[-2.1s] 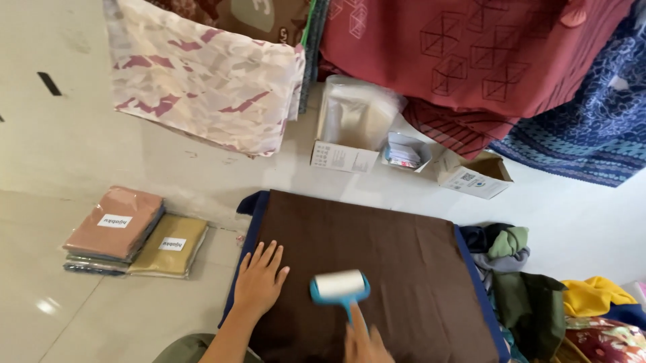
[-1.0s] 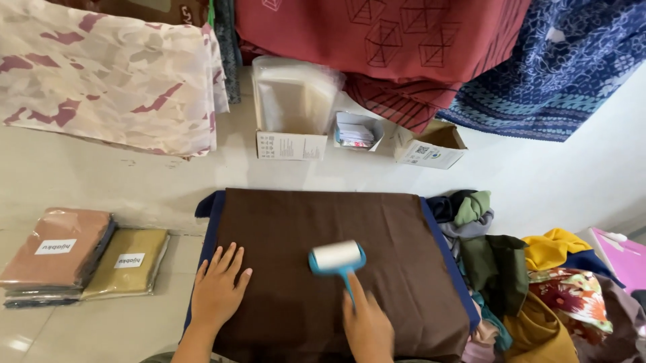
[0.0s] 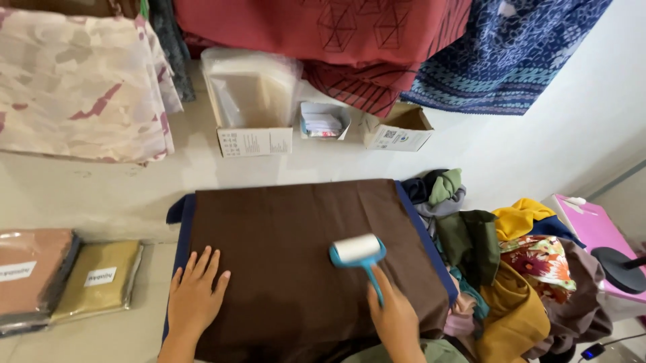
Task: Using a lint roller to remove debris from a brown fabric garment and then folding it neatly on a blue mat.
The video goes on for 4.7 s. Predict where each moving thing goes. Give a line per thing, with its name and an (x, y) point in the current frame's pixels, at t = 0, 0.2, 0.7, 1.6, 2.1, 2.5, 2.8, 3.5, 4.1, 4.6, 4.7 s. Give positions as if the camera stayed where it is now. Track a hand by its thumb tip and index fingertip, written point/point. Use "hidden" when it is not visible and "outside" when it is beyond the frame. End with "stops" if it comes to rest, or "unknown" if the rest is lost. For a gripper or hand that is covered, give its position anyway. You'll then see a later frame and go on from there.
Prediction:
blue lint roller: (359, 255) (337, 204) (381, 285) (387, 236) (410, 237) (392, 196) (430, 273) (431, 111) (420, 130) stops
brown fabric garment: (303, 267) (303, 267) (303, 267) (303, 267) (303, 267) (303, 267) (303, 267) (303, 267) (312, 276) (313, 283) (311, 281)
left hand: (227, 275)/(215, 254) (226, 277)/(215, 255) (227, 278)/(213, 255) (240, 286)/(230, 263) (241, 287)/(232, 266) (239, 286)/(230, 265) (239, 285)/(230, 264) (209, 283)/(204, 269) (190, 297)/(185, 295) (193, 324)/(166, 361) (198, 333)/outside
right hand: (373, 293)/(375, 267) (345, 229)/(350, 209) (399, 330)/(403, 302) (403, 268)/(405, 242) (428, 267)/(431, 243) (406, 221)/(410, 202) (448, 317)/(453, 290) (451, 145)/(457, 125) (478, 291)/(471, 290) (446, 301)/(447, 299) (440, 300)/(437, 300)

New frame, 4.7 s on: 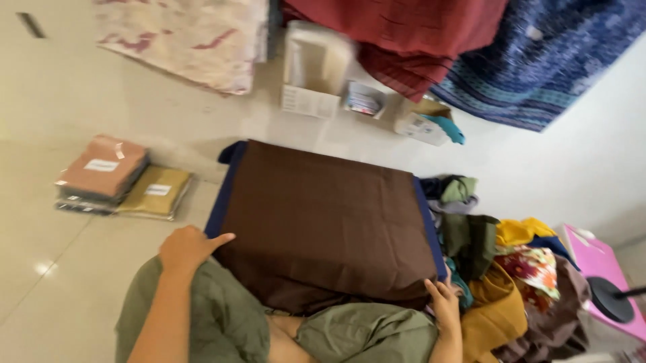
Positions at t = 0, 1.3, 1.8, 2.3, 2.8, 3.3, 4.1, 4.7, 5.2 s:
brown fabric garment: (325, 227) (333, 219) (319, 210) (317, 207) (321, 215) (323, 213) (320, 216) (326, 218) (331, 205)
left hand: (230, 237)/(196, 253) (223, 120)/(222, 125) (237, 140)/(234, 145) (243, 148)/(237, 144) (222, 216)/(217, 215) (222, 230)/(211, 244) (213, 225)/(206, 232) (224, 193)/(215, 198) (213, 174)/(205, 183)
right hand: (430, 282)/(428, 283) (474, 181)/(476, 181) (423, 183)/(425, 187) (412, 187)/(418, 189) (433, 265)/(437, 266) (426, 265)/(434, 267) (424, 266)/(433, 271) (439, 250)/(448, 243) (458, 224)/(458, 217)

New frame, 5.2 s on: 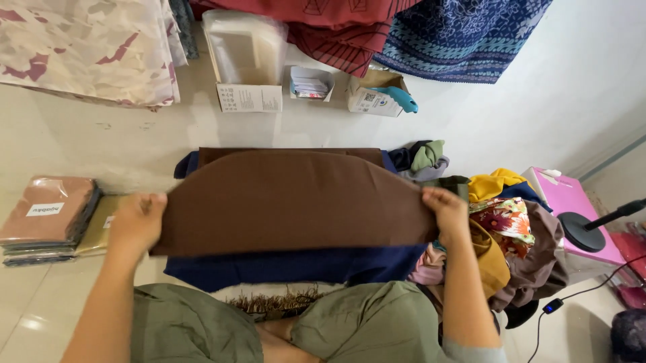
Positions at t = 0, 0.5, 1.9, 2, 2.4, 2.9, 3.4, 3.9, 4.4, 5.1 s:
blue lint roller: (399, 97) (399, 97) (399, 97) (399, 97) (399, 97) (392, 82) (259, 221) (219, 168) (298, 230) (295, 224)
brown fabric garment: (295, 204) (293, 220) (287, 202) stops
left hand: (160, 198)/(156, 209) (179, 249)/(173, 260) (238, 198)/(228, 178) (239, 197)/(230, 178) (241, 200)/(231, 180) (207, 190)/(201, 174) (182, 190)/(184, 180) (202, 199)/(197, 187) (224, 203)/(206, 187) (221, 203)/(204, 186)
right hand: (425, 197)/(424, 189) (413, 241)/(409, 238) (312, 186)/(310, 170) (332, 178)/(333, 162) (414, 131)/(404, 134) (401, 102)/(409, 87) (281, 246)/(275, 224) (230, 187)/(229, 170) (315, 258)/(310, 240) (308, 254)/(307, 236)

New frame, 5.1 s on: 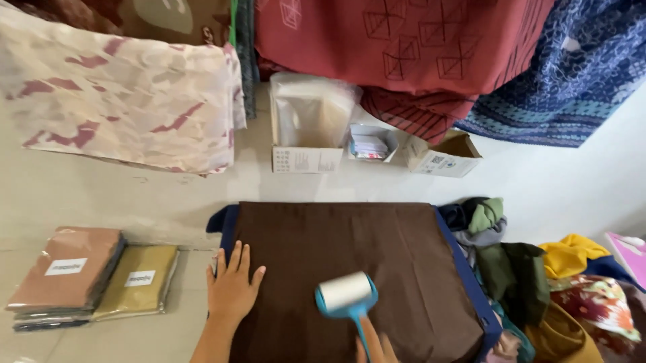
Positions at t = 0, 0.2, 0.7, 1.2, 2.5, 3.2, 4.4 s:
blue lint roller: (348, 299) (370, 338) (348, 212) (398, 334) (436, 269) (461, 299) (467, 163)
left hand: (263, 270)/(244, 248) (264, 272)/(244, 248) (258, 274)/(240, 251) (258, 274)/(240, 251) (255, 275)/(238, 252) (258, 272)/(240, 251) (212, 305)/(204, 295)
right hand: (364, 340)/(364, 318) (384, 346)/(383, 326) (354, 237)/(359, 217) (417, 361)/(419, 347) (453, 305)/(456, 281) (480, 345)/(487, 321) (539, 234)/(519, 210)

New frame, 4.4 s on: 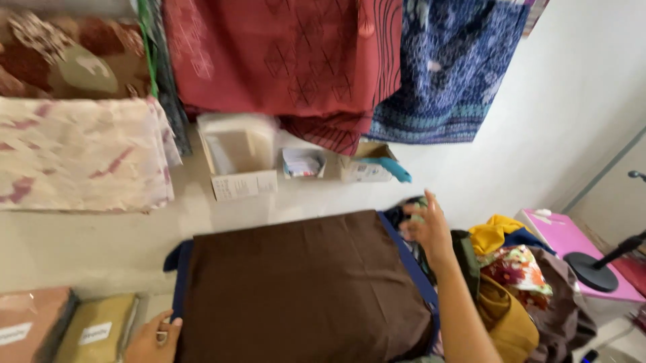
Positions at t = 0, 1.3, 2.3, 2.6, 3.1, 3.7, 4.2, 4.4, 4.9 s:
brown fabric garment: (298, 290) (306, 285) (290, 249) (290, 264) (294, 275) stops
left hand: (177, 323)/(168, 315) outside (157, 285)/(160, 292) (170, 319)/(168, 327) (213, 307)/(204, 289) unknown
right hand: (436, 205)/(426, 191) (427, 318)/(429, 319) (407, 244)/(406, 248) (405, 270)/(407, 270) (375, 279)/(379, 260) (395, 288)/(404, 273) (395, 281)/(406, 265) (393, 277)/(402, 261) (411, 258)/(411, 253)

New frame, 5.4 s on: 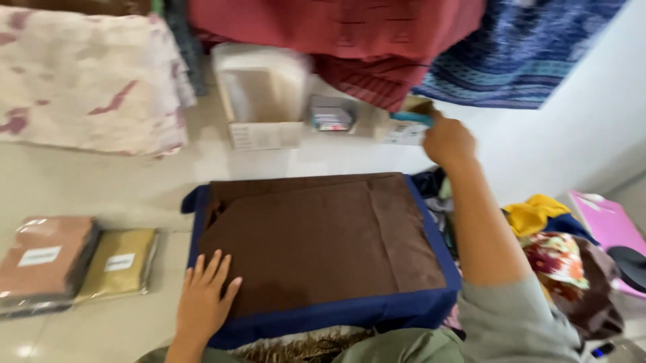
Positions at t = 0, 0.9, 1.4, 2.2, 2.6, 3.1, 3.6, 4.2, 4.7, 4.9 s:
blue lint roller: (416, 119) (316, 265) (391, 258) (444, 271) (452, 179) (436, 127) stops
left hand: (238, 282)/(225, 256) (222, 276)/(216, 253) (227, 275)/(227, 255) (240, 283)/(233, 259) (239, 285)/(233, 261) (240, 293)/(238, 284) (209, 297)/(205, 293) (203, 293)/(201, 285) (212, 271)/(203, 262) (218, 269)/(211, 262)
right hand: (433, 134)/(437, 119) (365, 264)/(331, 256) (439, 267)/(407, 252) (486, 282)/(460, 264) (479, 214)/(476, 186) (473, 160)/(472, 146) (359, 302)/(357, 274) (444, 275)/(436, 265) (434, 256)/(435, 251) (424, 254)/(424, 246)

